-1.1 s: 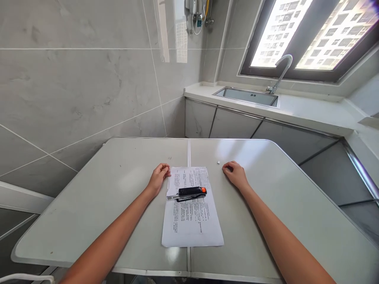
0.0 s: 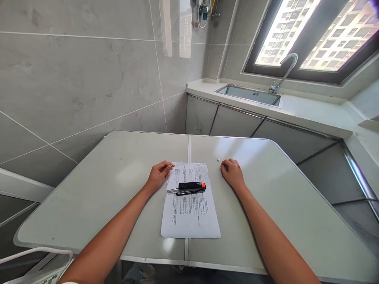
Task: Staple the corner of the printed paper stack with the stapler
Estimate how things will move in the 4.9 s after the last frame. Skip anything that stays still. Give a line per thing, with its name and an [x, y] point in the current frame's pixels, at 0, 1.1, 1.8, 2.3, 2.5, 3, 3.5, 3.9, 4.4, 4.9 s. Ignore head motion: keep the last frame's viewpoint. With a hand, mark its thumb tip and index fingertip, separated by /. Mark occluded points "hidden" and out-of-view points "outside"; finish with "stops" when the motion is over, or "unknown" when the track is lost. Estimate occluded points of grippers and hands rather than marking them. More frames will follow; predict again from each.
black stapler with orange button: [190, 188] [193, 177] [192, 178] [198, 182] [193, 186] [225, 175] [216, 181] [210, 182] stops
printed paper stack: [190, 201] [190, 201] [190, 201] [190, 201] [190, 201] [189, 196] [184, 195] [184, 199] stops
left hand: [172, 165]/[175, 167] [183, 180]/[186, 177] [183, 181]/[186, 177] [182, 183]/[182, 183] [183, 183]/[182, 185] [187, 192]/[193, 183] [191, 198]/[201, 188] [192, 203]/[205, 192] stops
right hand: [223, 165]/[222, 166] [197, 180]/[192, 174] [197, 180]/[193, 175] [198, 183]/[195, 177] [194, 188]/[189, 181] [225, 178]/[223, 171] [215, 185]/[207, 174] [211, 183]/[202, 177] [210, 184]/[200, 178] [212, 184]/[199, 180]

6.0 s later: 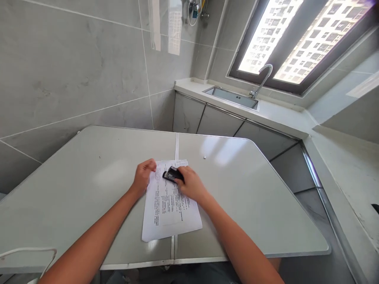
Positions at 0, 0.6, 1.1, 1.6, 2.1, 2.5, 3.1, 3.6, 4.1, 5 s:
black stapler with orange button: [174, 175] [205, 184] [198, 194] [198, 194] [198, 194] [198, 194] [198, 194] [198, 194] [198, 194] [145, 189]
printed paper stack: [171, 200] [208, 201] [203, 206] [189, 213] [187, 210] [177, 194] [155, 187] [134, 211] [136, 231] [136, 231]
small piece of staples: [204, 157] [204, 157] hidden hidden hidden hidden [159, 152] stops
left hand: [155, 162]/[153, 171] [131, 155]/[127, 166] [135, 154]/[130, 166] [138, 154]/[133, 166] [139, 154]/[134, 166] [138, 154]/[133, 166] [134, 153]/[130, 165] [138, 152]/[132, 164] [144, 157]/[137, 168] [145, 156]/[140, 167]
right hand: [178, 179]/[177, 177] [206, 190]/[207, 187] [193, 168]/[195, 158] [183, 170]/[179, 163] [180, 173]/[175, 174] [174, 167]/[171, 169] [165, 159]/[159, 158] [159, 181]/[154, 174] [159, 181]/[154, 178] [148, 196]/[149, 189]

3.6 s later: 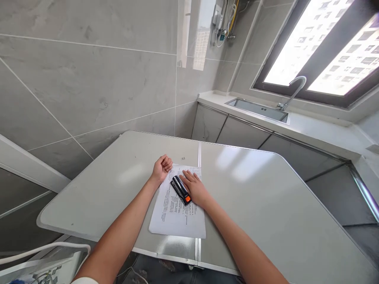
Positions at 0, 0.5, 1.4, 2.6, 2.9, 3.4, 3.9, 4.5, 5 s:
black stapler with orange button: [181, 190] [181, 190] [175, 189] [172, 190] [186, 192] [198, 191] [198, 186] stops
printed paper stack: [179, 202] [198, 203] stops
left hand: [168, 155]/[162, 165] [173, 160]/[166, 169] [173, 159]/[168, 169] [167, 156]/[164, 166] [167, 157]/[164, 167] [182, 182]/[185, 184] [189, 193]/[187, 186] stops
right hand: [183, 184]/[178, 177] [184, 184]/[178, 180] [174, 197]/[176, 190] [178, 197]/[174, 188] [194, 197]/[192, 194] [202, 195]/[201, 190] [203, 195]/[203, 183] [213, 188]/[214, 192] [198, 192]/[197, 184]

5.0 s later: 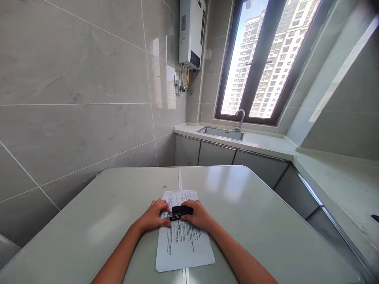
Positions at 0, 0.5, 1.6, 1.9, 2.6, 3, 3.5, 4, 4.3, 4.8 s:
left hand: [171, 225]/[169, 214] [164, 194]/[171, 197] [162, 192]/[166, 195] [171, 202]/[174, 193] [165, 196]/[166, 196] [165, 191]/[169, 187] [153, 200]/[158, 199] [164, 203]/[163, 204] [168, 210]/[170, 208] [170, 219]/[174, 218]
right hand: [182, 218]/[180, 209] [184, 212]/[177, 212] [181, 216]/[180, 204] [178, 209]/[174, 204] [200, 191]/[198, 189] [210, 192]/[206, 190] [206, 192]/[202, 189] [185, 219]/[181, 205] [184, 220]/[179, 211] [184, 220]/[180, 210]

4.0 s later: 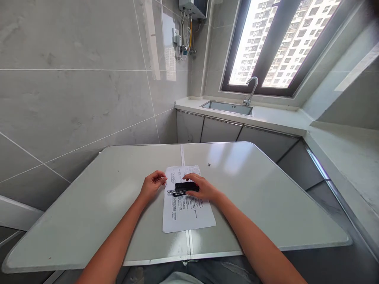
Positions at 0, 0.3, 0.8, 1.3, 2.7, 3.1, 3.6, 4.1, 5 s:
black stapler with orange button: [186, 189] [184, 189] [185, 188] [185, 189] [185, 189] [186, 189] [185, 190] [185, 191] [151, 204]
printed paper stack: [187, 200] [187, 200] [187, 200] [187, 200] [187, 200] [187, 200] [187, 200] [187, 200] [216, 211]
left hand: [166, 178]/[165, 178] [170, 184]/[172, 182] [172, 192]/[177, 191] [173, 192]/[177, 192] [172, 194]/[176, 193] [171, 195]/[174, 194] [169, 190]/[173, 193] [168, 188]/[167, 188] [169, 183]/[169, 185]
right hand: [187, 192]/[183, 180] [186, 192]/[182, 185] [186, 192]/[182, 184] [186, 193]/[182, 184] [186, 193]/[183, 186] [186, 193]/[183, 185] [183, 194]/[181, 187] [181, 196]/[179, 188] [203, 173]/[202, 166]

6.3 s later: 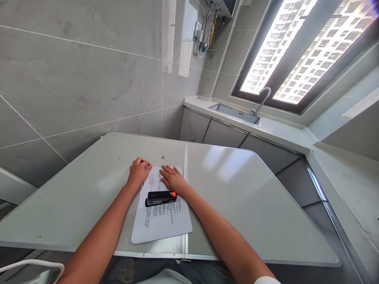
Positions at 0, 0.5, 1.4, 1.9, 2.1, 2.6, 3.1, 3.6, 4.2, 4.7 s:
black stapler with orange button: [161, 198] [161, 198] [161, 198] [161, 198] [188, 199] [205, 171] [216, 174] [222, 186] [217, 187] [213, 182]
printed paper stack: [160, 206] [161, 205] [170, 204] [185, 203] [185, 203] [185, 203] [186, 202] [184, 201] [183, 202] [181, 203]
left hand: [150, 166]/[150, 166] [153, 166]/[156, 168] [155, 168]/[156, 164] [161, 172]/[165, 174] [167, 181]/[172, 178] [169, 181]/[173, 180] [186, 194]/[190, 184] [194, 205]/[204, 197] [195, 207]/[203, 197] [195, 209]/[203, 198]
right hand: [161, 178]/[159, 171] [176, 172]/[177, 168] [188, 179]/[184, 168] [197, 173]/[191, 171] [180, 199]/[176, 189] [190, 175]/[187, 165] [204, 176]/[200, 169] [212, 189]/[206, 181] [207, 191]/[201, 182] [210, 184]/[206, 175]

